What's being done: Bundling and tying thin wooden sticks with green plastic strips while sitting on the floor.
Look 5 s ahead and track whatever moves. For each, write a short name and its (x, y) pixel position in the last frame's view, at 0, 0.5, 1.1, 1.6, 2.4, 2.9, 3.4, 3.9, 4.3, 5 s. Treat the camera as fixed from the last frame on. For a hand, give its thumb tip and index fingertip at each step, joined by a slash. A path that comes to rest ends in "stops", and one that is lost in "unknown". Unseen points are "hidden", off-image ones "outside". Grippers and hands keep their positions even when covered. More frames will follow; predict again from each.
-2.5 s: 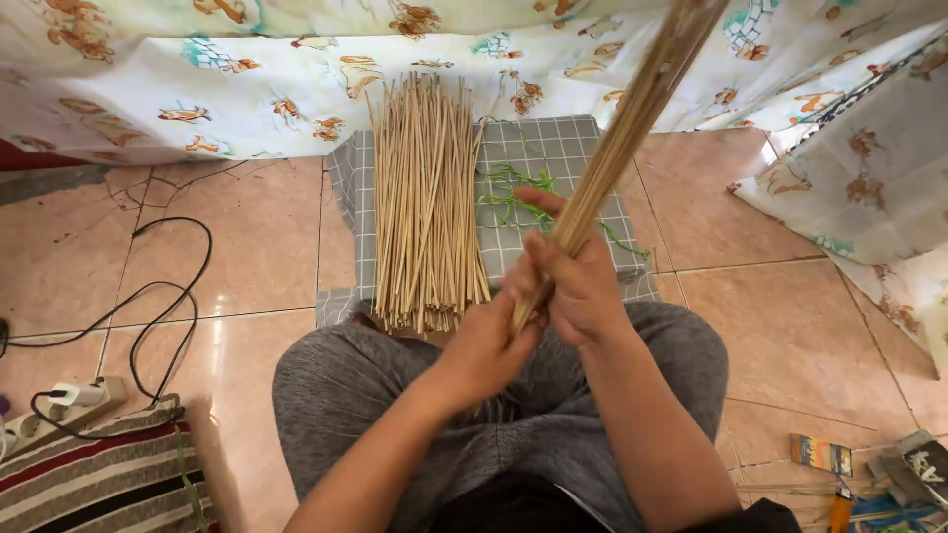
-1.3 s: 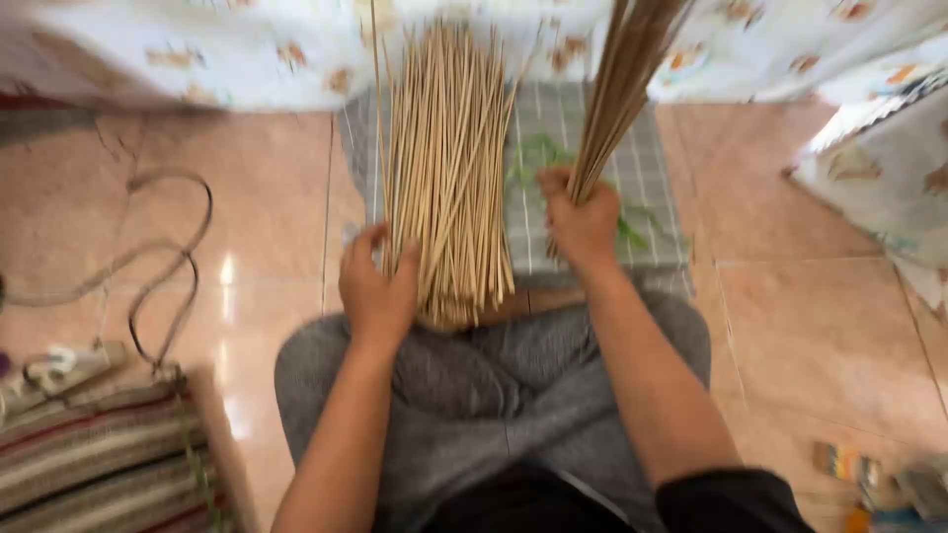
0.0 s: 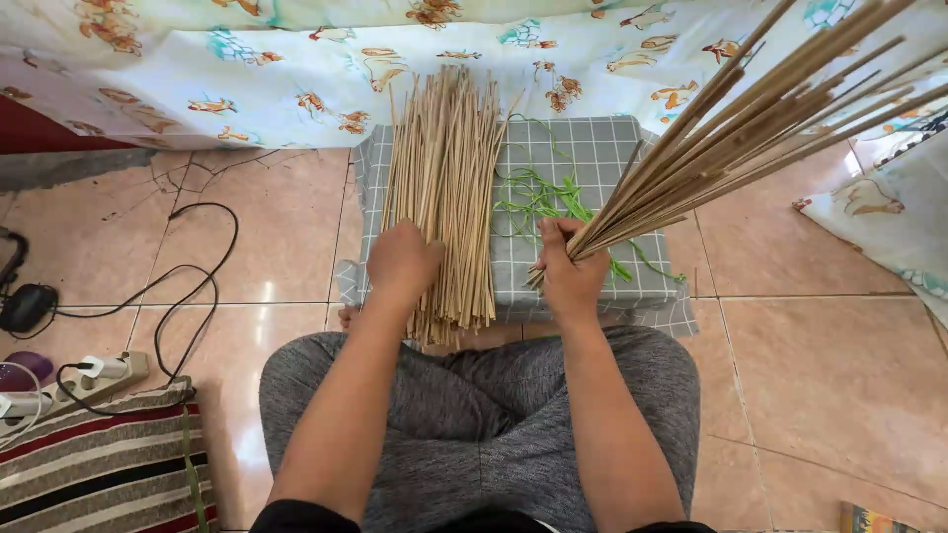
bundle of thin wooden sticks: (696, 155) (714, 162) (696, 162) (695, 167) (693, 166) (710, 183) (721, 197) (724, 197) (723, 182) (707, 171)
handful of thin wooden sticks: hidden hidden hidden (433, 208) (447, 240) (493, 157) (466, 171) (425, 187) (455, 146) (531, 137)
left hand: (428, 247)/(414, 250) (432, 242)/(403, 219) (441, 229)/(408, 211) (431, 225)/(406, 210) (444, 261)/(461, 268) (521, 205)/(528, 247) (536, 210)/(543, 250) (516, 182)/(525, 203) (521, 186)/(530, 216) (537, 202)/(533, 243)
right hand: (552, 220)/(542, 227) (560, 217)/(549, 226) (554, 220)/(547, 227) (554, 218)/(547, 225) (561, 218)/(548, 226) (577, 219)/(556, 230) (577, 220)/(553, 233) (583, 217)/(560, 231) (584, 212)/(560, 227) (576, 212)/(555, 225)

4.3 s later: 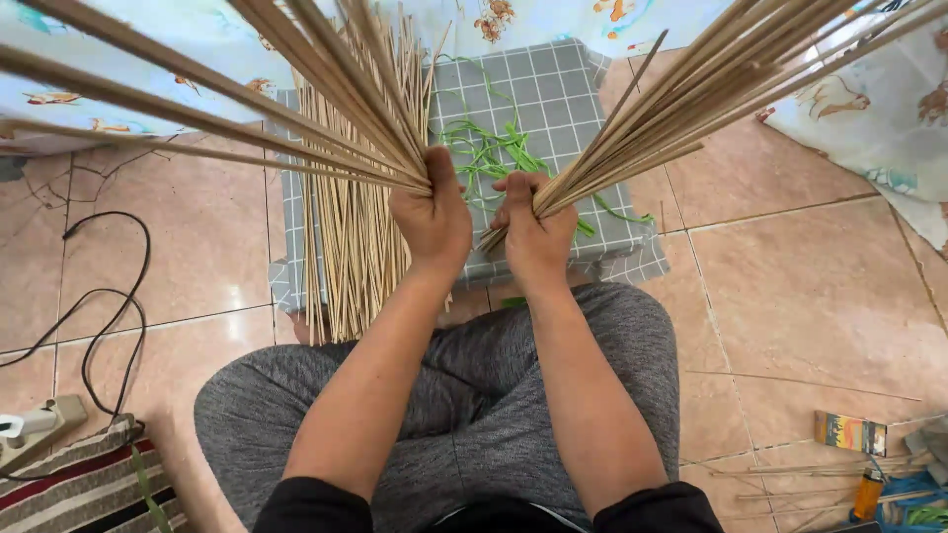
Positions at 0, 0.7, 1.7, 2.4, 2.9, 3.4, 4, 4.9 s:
bundle of thin wooden sticks: (670, 111) (651, 99) (607, 100) (585, 94) (600, 98) (610, 94) (620, 109) (635, 91)
handful of thin wooden sticks: (348, 111) (446, 85) (517, 89) hidden hidden hidden hidden hidden
left hand: (439, 150)/(458, 183) (466, 163)/(470, 211) (506, 198)/(481, 164) (518, 261)/(509, 188) (515, 230)/(499, 251) (522, 229)/(481, 168) (517, 224)/(505, 195) (514, 225)/(517, 251)
right hand: (519, 169)/(496, 188) (511, 169)/(492, 186) (505, 164)/(484, 163) (489, 161)/(470, 165) (452, 195)/(474, 169) (483, 162)/(494, 147) (482, 173)/(489, 158) (498, 164)/(499, 155)

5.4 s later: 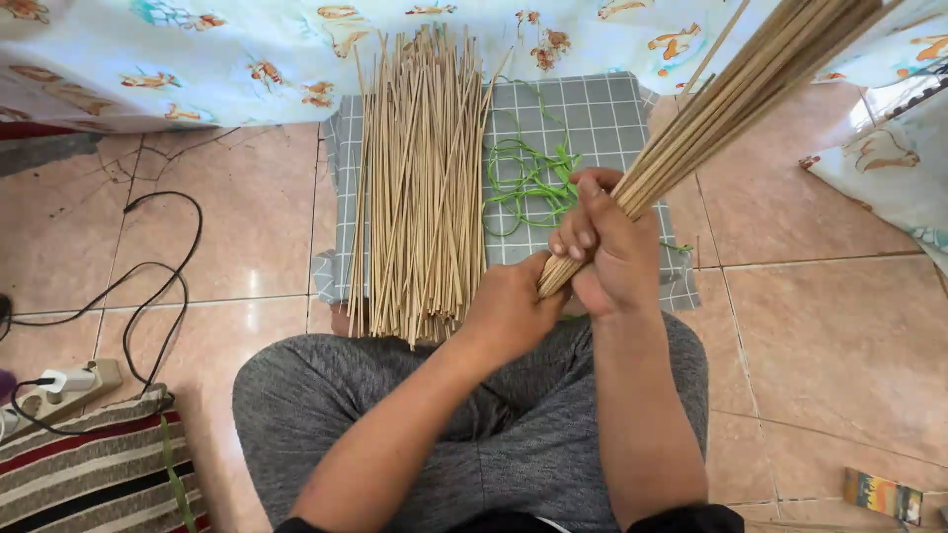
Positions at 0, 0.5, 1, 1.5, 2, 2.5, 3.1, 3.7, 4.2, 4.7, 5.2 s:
bundle of thin wooden sticks: (704, 126) (669, 140) (665, 133) (659, 129) (642, 125) (637, 139) (647, 139) (640, 138) stops
left hand: (558, 290)/(554, 277) (554, 283)/(543, 281) (550, 302)/(535, 293) (348, 216)/(343, 209) (368, 214)/(369, 206) (367, 213)/(374, 219) (377, 202)/(368, 198) (366, 184)/(381, 178) (364, 175)/(385, 189) (367, 186)/(387, 177) (373, 183)/(403, 178)
right hand: (592, 181)/(578, 176) (523, 238)/(541, 183) (541, 222)/(541, 206) (570, 213)/(558, 187) (558, 218)/(545, 193) (558, 226)/(544, 203) (562, 221)/(550, 198) (560, 219)/(549, 195) stops

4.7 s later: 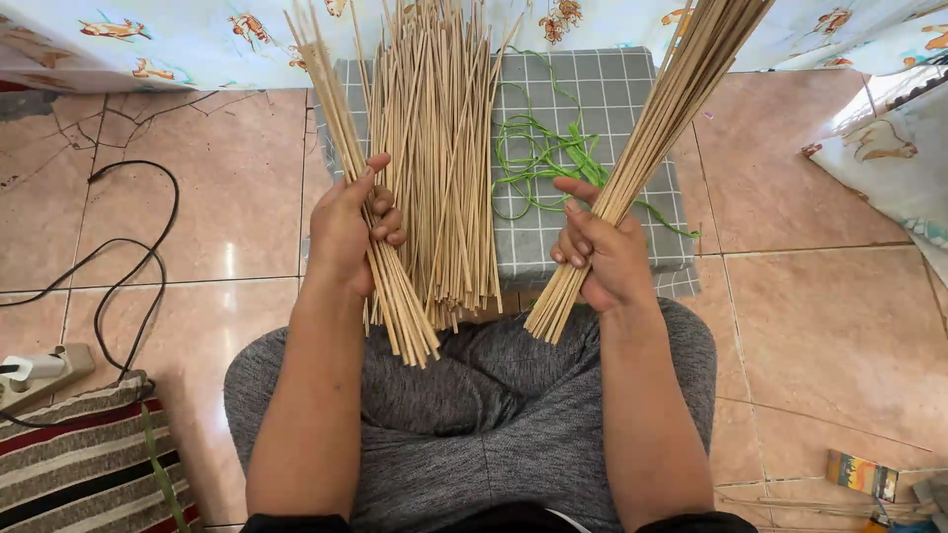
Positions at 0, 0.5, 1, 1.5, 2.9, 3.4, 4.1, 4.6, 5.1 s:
bundle of thin wooden sticks: (656, 133) (653, 130) (669, 128) (704, 122) (721, 123) (733, 152) (453, 148) (412, 158) (426, 155)
handful of thin wooden sticks: (357, 178) (372, 164) (420, 132) (557, 87) hidden hidden hidden hidden hidden
green plastic strip: (658, 216) (658, 216) (658, 216) (658, 216) (658, 216) (658, 216) (658, 216) (658, 216) (618, 193)
left hand: (363, 172)/(384, 162) (369, 169)/(402, 164) (432, 148)/(465, 157) (552, 161)/(570, 167) (569, 291)/(565, 166) (551, 295)/(551, 260) (508, 247)/(521, 244) (480, 240)/(501, 251) (493, 245)/(508, 252)
right hand: (569, 206)/(560, 180) (566, 206)/(556, 182) (575, 183)/(567, 156) (570, 163)/(568, 136) (590, 170)/(580, 191) (616, 184)/(667, 129) (667, 203)/(683, 158) (647, 219)/(619, 200) (638, 189)/(634, 180)

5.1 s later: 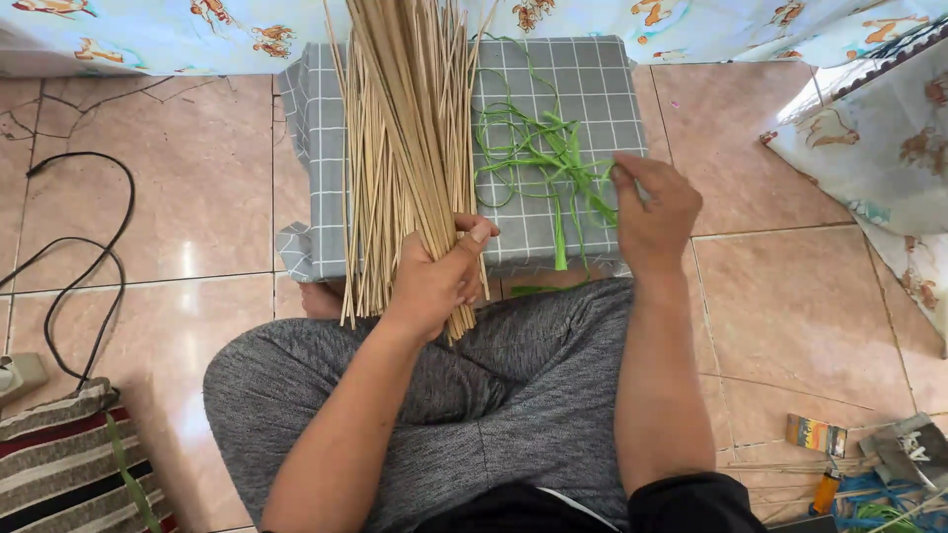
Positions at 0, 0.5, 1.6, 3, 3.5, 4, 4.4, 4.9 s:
bundle of thin wooden sticks: (410, 136) (493, 125) (360, 106) (403, 104) (263, 102) (283, 88) (275, 129) (319, 127)
green plastic strip: (600, 175) (551, 193) (554, 284) (691, 315) (640, 359) (633, 365) (616, 368) (618, 399)
left hand: (481, 228)/(495, 235) (531, 235)/(532, 186) (437, 172)/(451, 177) (452, 227)/(454, 219) (336, 164)/(336, 178) (341, 169)/(336, 168) (362, 159)/(397, 199) (444, 199)/(464, 253)
right hand: (615, 172)/(612, 163) (592, 190)/(568, 182) outside outside (747, 284)/(720, 291) (699, 288)/(693, 266) (623, 258)/(618, 233) (562, 239)/(499, 200)

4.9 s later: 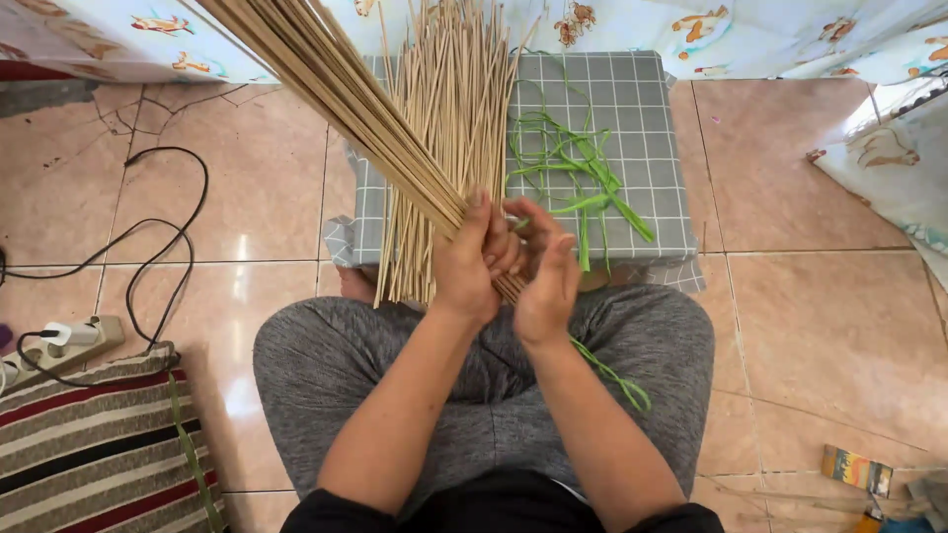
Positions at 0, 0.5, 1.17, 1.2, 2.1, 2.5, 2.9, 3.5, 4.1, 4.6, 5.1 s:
bundle of thin wooden sticks: (370, 126) (354, 134) (329, 118) (311, 112) (228, 248) (291, 297) (359, 301) (170, 224) (154, 233) (178, 284) (245, 321)
green plastic strip: (600, 367) (569, 350) (549, 362) (548, 361) (562, 322) (553, 307) (499, 193) (506, 246) (510, 254) (491, 262) (572, 355)
left hand: (472, 194)/(488, 243) (498, 212)/(542, 192) (533, 259)/(454, 163) (542, 260)/(495, 154) (423, 243)/(476, 184) (519, 279)/(506, 221) (546, 247)/(498, 242) (426, 209)/(425, 211) (441, 239)/(430, 238) (431, 229)/(419, 243) (511, 326)/(492, 335)
right hand: (581, 237)/(526, 200) (496, 297)/(499, 263) (506, 283)/(528, 274) (507, 285)/(528, 274) (538, 278)/(539, 238) (548, 229)/(533, 201) (502, 263)/(488, 251) (579, 289)/(559, 273) (583, 292)/(569, 270) (541, 359)/(533, 338) (566, 239)/(570, 226)

